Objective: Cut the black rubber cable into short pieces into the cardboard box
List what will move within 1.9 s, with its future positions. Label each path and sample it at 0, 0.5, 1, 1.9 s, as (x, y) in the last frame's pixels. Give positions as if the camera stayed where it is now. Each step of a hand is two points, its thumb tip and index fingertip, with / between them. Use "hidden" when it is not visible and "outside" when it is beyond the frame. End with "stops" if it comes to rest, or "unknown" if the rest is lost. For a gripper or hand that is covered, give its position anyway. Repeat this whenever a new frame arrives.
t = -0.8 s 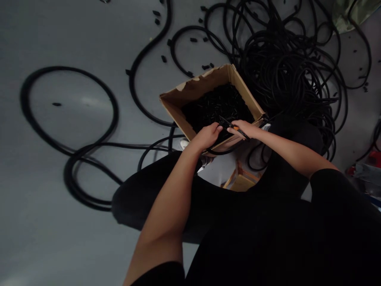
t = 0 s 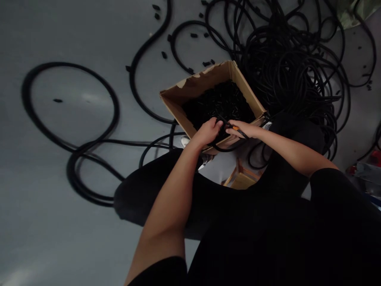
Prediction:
orange and black scissors: (233, 127) (235, 118) (234, 120) (233, 126)
left hand: (222, 122)/(218, 127) (222, 109)/(217, 113) (224, 116)/(218, 120) (218, 119)/(215, 123)
right hand: (226, 131)/(230, 130) (230, 122)/(232, 123) (224, 126)/(231, 124) (225, 129)/(228, 130)

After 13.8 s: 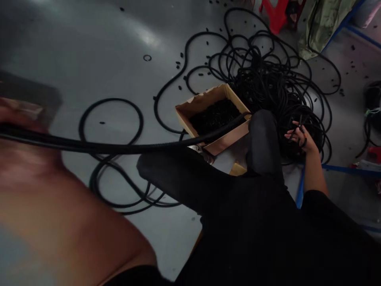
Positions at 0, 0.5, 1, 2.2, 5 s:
orange and black scissors: (297, 132) (279, 98) hidden (220, 111) (222, 116)
long black rubber cable: hidden (194, 137) (199, 146) (206, 134) (208, 141)
right hand: (292, 128)/(293, 125) (265, 102)/(271, 96) unknown

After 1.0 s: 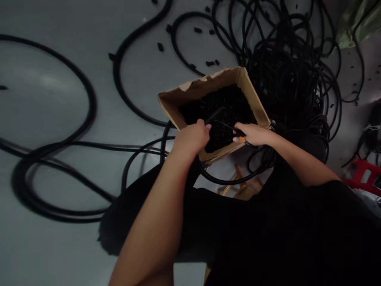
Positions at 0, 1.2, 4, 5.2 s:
long black rubber cable: (208, 176) (217, 157) (218, 165) (218, 162)
left hand: (206, 127)/(203, 129) (211, 136)/(219, 133) (226, 126)/(226, 122) (230, 125)/(229, 127)

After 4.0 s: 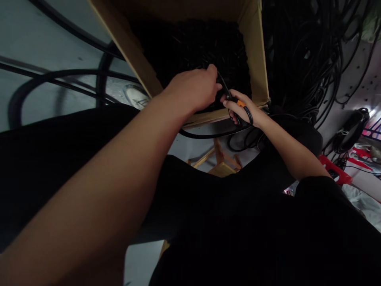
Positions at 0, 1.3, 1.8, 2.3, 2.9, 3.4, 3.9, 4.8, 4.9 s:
orange and black scissors: (236, 101) (238, 102) (233, 97) (228, 90) (232, 85) (240, 86) (241, 95) (235, 94) (234, 92)
long black rubber cable: (195, 136) (196, 132) (219, 124) (214, 99) (204, 48) (181, 110) (181, 114) (183, 121) (181, 120)
left hand: (219, 86)/(218, 81) (223, 87)/(221, 90) (254, 87)/(235, 85) (253, 68)/(232, 70) (219, 6)/(203, 29) (194, 48)/(193, 47) unknown
right hand: (214, 99)/(223, 101) (221, 104)/(226, 103) unknown

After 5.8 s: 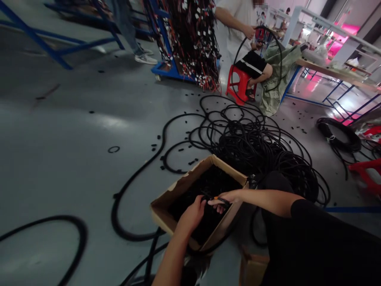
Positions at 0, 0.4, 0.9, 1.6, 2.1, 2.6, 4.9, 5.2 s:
long black rubber cable: (196, 253) (199, 249) (201, 256) (202, 250) (200, 246) (201, 240) (204, 251) (204, 253)

